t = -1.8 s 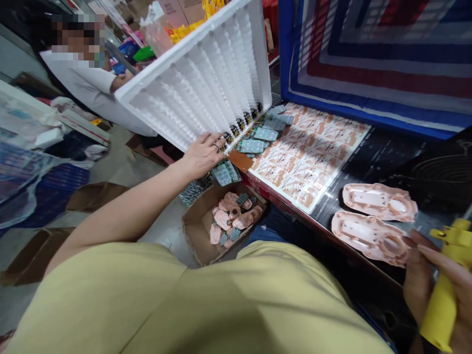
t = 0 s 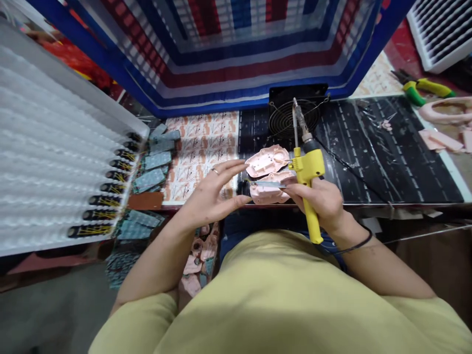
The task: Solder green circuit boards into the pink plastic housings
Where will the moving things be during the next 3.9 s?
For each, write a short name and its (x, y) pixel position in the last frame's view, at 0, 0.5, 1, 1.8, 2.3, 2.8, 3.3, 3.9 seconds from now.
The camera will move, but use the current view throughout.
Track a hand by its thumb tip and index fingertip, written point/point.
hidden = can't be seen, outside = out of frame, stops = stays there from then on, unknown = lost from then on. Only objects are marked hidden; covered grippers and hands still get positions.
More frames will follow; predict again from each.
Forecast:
yellow soldering gun: (310, 179) (309, 188) (304, 184) (347, 213) (337, 206) (348, 204) (350, 206) (349, 212)
left hand: (252, 198)/(252, 175) (262, 168)/(259, 171) (260, 184)/(262, 185) (264, 182)/(262, 187) (266, 182)/(262, 187) (265, 183)/(262, 187) (265, 186)/(263, 186) (269, 187)/(264, 189)
right hand: (290, 193)/(286, 189) (283, 204)/(286, 198) (287, 199)/(288, 191) (331, 215)/(345, 194) (322, 213)/(330, 210) (336, 206)/(342, 201) (335, 208)/(345, 197) (334, 215)/(354, 192)

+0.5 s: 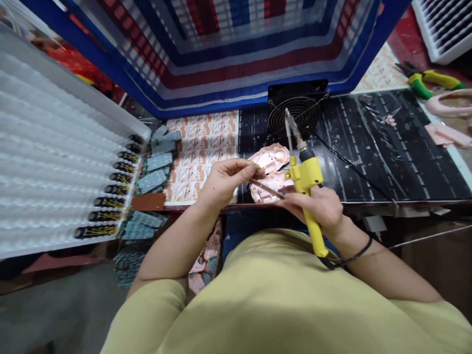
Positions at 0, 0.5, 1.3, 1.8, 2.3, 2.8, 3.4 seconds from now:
yellow soldering gun: (308, 187) (304, 183) (347, 212) (337, 205) (348, 203) (350, 205) (349, 211)
left hand: (259, 168)/(257, 171) (260, 183)/(261, 185) (263, 182)/(261, 186) (265, 182)/(262, 186) (265, 183)/(261, 186) (264, 185)/(262, 186) (268, 186)/(263, 189)
right hand: (282, 204)/(285, 197) (286, 198)/(287, 190) (331, 213)/(344, 193) (322, 212)/(330, 209) (336, 205)/(342, 199) (335, 207)/(345, 195) (335, 213)/(354, 190)

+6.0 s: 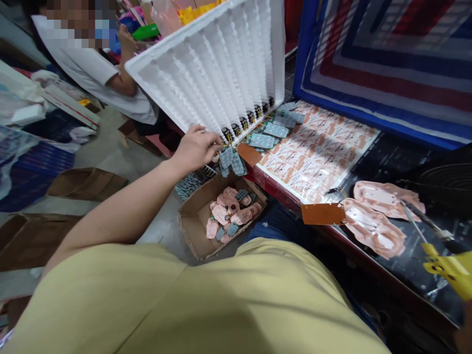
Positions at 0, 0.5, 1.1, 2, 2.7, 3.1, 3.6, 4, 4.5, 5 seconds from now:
yellow soldering gun: hidden outside outside (435, 235) outside outside outside outside outside outside
pink plastic housing: (388, 200) (388, 200) (388, 200) (391, 199) (387, 210) (390, 213) (390, 211) stops
green circuit board with brown back: (229, 159) (361, 192) (415, 234) (343, 190) hidden hidden hidden hidden hidden hidden
left hand: (220, 147)/(220, 149) (354, 186)/(324, 181) (455, 214)/(439, 213) (396, 196)/(394, 196) (391, 201)/(389, 204) (397, 204)/(391, 206) (400, 204)/(391, 206) (400, 204)/(392, 207) (399, 197)/(405, 197) (403, 202)/(395, 204)

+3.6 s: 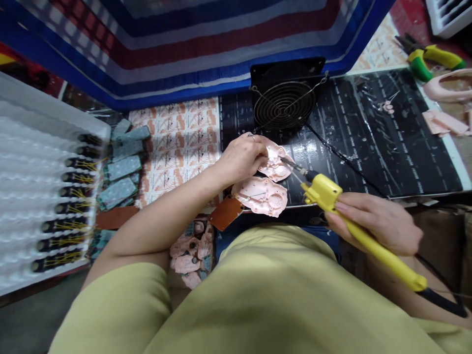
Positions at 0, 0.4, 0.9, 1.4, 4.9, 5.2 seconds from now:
yellow soldering gun: (344, 211) (336, 205) (338, 205) (335, 203) (450, 81) outside
left hand: (264, 157)/(263, 162) (264, 158)/(264, 162) (259, 154)/(264, 149) (264, 155)/(264, 158) (210, 226)/(219, 216) (224, 145)/(219, 116)
right hand: (323, 209)/(330, 208) (321, 204)/(344, 185) (321, 205)/(347, 184) (319, 204)/(330, 199) outside/(447, 70) outside

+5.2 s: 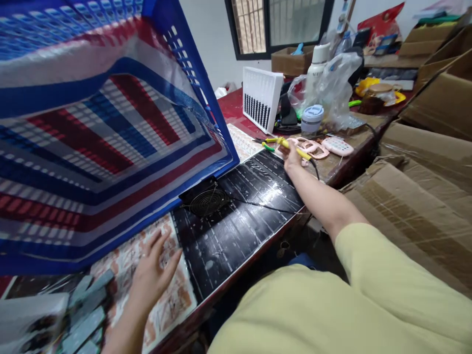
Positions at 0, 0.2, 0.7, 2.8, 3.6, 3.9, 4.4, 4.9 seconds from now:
yellow soldering gun: (291, 148) (313, 148) (312, 151) hidden (314, 178) stops
black fume fan: (204, 199) (204, 199) (206, 198) (269, 160) stops
pink plastic oval frames: (308, 148) (308, 148) (308, 148) (308, 148) (300, 151) (298, 152) (311, 155) (305, 159)
left hand: (178, 250)/(171, 232) (196, 210)/(179, 191) (197, 202)/(188, 191) (262, 161)/(255, 146) (227, 226)/(234, 219) (224, 226)/(236, 221) (226, 227)/(241, 222) (226, 233)/(240, 226)
right hand: (289, 135)/(285, 142) (311, 137)/(308, 146) (309, 141)/(305, 148) unknown

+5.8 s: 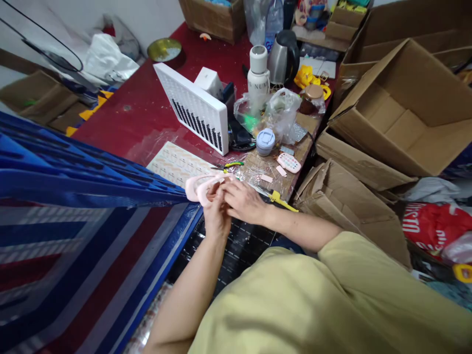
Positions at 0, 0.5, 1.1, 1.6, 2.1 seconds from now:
pink plastic oval frames: (206, 187) (194, 213) (203, 231) (210, 224) (208, 239)
small pink plastic cover: (281, 171) (280, 172) (265, 178) (194, 220) (193, 251)
small pink plastic cover: (266, 178) (266, 178) (263, 178) (201, 221) (203, 252)
left hand: (221, 190)/(219, 183) (185, 211)/(183, 210) (192, 231)/(191, 227) (210, 219)/(211, 212) (202, 234)/(199, 242)
right hand: (223, 203)/(217, 197) (275, 177)/(277, 172) (262, 179)/(265, 174) unknown

